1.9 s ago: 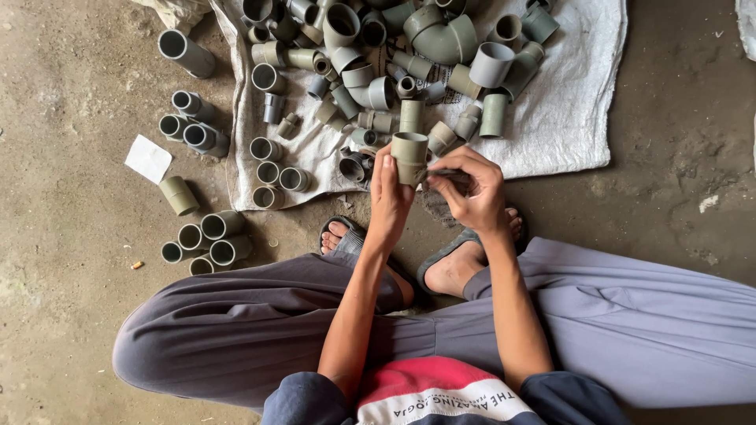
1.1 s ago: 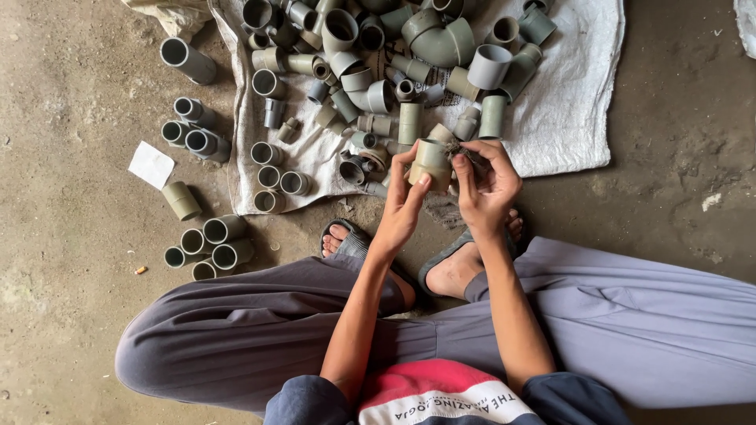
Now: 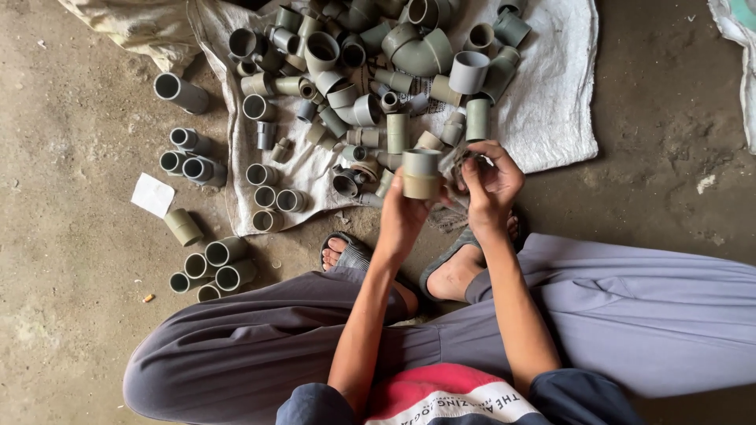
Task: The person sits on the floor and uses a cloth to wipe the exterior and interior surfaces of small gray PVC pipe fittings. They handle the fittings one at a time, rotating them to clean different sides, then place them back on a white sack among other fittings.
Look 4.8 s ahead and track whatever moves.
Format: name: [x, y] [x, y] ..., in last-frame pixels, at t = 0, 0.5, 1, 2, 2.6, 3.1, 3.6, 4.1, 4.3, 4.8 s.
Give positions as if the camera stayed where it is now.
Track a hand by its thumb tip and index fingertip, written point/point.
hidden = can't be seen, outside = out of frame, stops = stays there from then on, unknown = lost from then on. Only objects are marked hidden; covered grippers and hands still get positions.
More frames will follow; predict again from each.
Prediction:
dirty brown-gray cloth: [458, 178] [454, 186] [457, 179] [452, 180] [447, 192] [450, 179] [461, 177] [459, 179] [458, 176] [449, 180]
left hand: [398, 178]/[420, 157] [413, 179]/[415, 173] [414, 180]/[431, 174] [425, 186]/[409, 154] [398, 175]/[403, 161] [431, 181]/[415, 156] [420, 181]/[415, 164] [415, 182]/[429, 157] [403, 175]/[390, 146] [407, 179]/[409, 166]
right hand: [466, 156]/[466, 150] [435, 162]/[435, 156] [448, 160]/[448, 154] [437, 164]/[437, 159] [432, 173]/[432, 167] [438, 160]/[439, 155] [449, 158]/[447, 153] [453, 156]/[450, 149] [448, 157]/[449, 149] [439, 160]/[437, 156]

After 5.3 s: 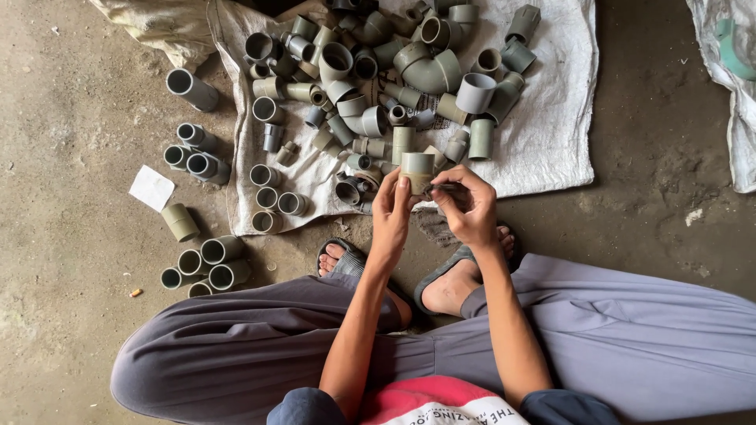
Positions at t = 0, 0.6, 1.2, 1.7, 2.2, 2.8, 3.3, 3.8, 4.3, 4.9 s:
gray and beige PVC reducer coupling: [417, 174] [412, 173] [426, 185] [428, 188] [407, 183] [407, 189] [409, 186] [414, 173] [413, 178] [414, 179]
dirty brown-gray cloth: [446, 204] [444, 204] [458, 197] [467, 191] [441, 211] [435, 216] [422, 233] [421, 224] [432, 219] [433, 219]
left hand: [404, 180]/[409, 162] [407, 184]/[403, 170] [404, 188]/[415, 177] [411, 193]/[412, 169] [417, 191]/[388, 151] [416, 211]/[375, 148] [415, 202]/[374, 140] [421, 185]/[402, 163] [439, 197]/[400, 165] [438, 191]/[410, 168]
right hand: [430, 187]/[432, 182] [425, 189]/[427, 184] [453, 176]/[452, 171] [476, 175]/[479, 169] [430, 189]/[423, 195] [432, 203]/[420, 214] [422, 208]/[419, 209] [419, 202]/[415, 211] [430, 202]/[423, 212] [425, 203]/[419, 210]

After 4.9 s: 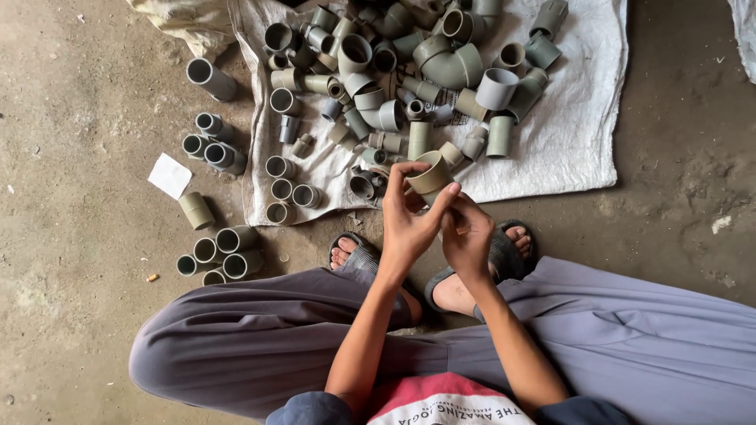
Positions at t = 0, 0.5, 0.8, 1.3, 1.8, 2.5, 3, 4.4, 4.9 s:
gray and beige PVC reducer coupling: [431, 177] [433, 181] [432, 193] [429, 193] [430, 189] [428, 188] [426, 191] [436, 204] [408, 202]
dirty brown-gray cloth: [449, 218] [445, 226] [428, 240] [429, 239] [433, 237] [435, 240] [430, 241] [465, 211] [434, 220]
left hand: [455, 190]/[427, 166] [447, 203]/[414, 163] [441, 218]/[403, 153] [440, 216]/[393, 150] [438, 210]/[417, 155] [429, 209]/[399, 163] [432, 203]/[416, 146] [432, 207]/[411, 160] [390, 202]/[393, 192]
right hand: [441, 201]/[435, 208] [444, 204]/[438, 210] [438, 221]/[433, 217] [434, 216]/[431, 212] [437, 211]/[433, 211] [444, 216]/[433, 207] [437, 219]/[431, 213] [469, 192]/[469, 176] [431, 198]/[432, 186]

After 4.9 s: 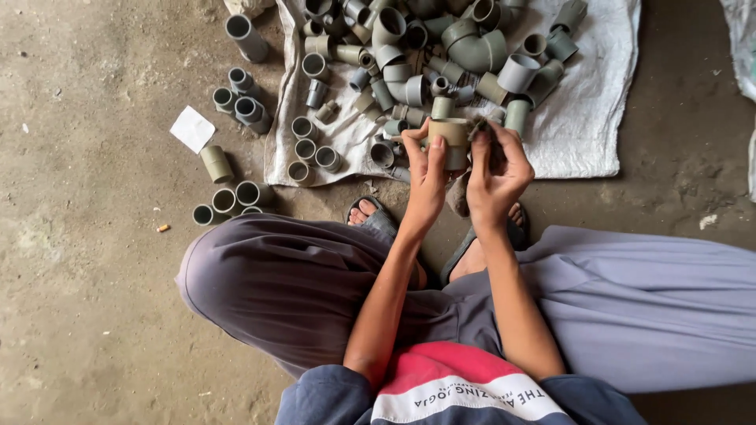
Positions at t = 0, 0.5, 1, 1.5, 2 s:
gray and beige PVC reducer coupling: [448, 144] [422, 122] [438, 117] [443, 123] [445, 134]
dirty brown-gray cloth: [477, 152] [447, 142] [459, 142] [468, 153] [470, 157]
left hand: [432, 141]/[434, 135] [404, 119]/[406, 116] [424, 122]/[435, 103] [446, 136]/[430, 111] [437, 135]/[436, 103]
right hand: [478, 130]/[479, 121] [453, 119]/[450, 108] [467, 117]/[468, 113] [476, 129]/[474, 122] [480, 138]/[475, 133]

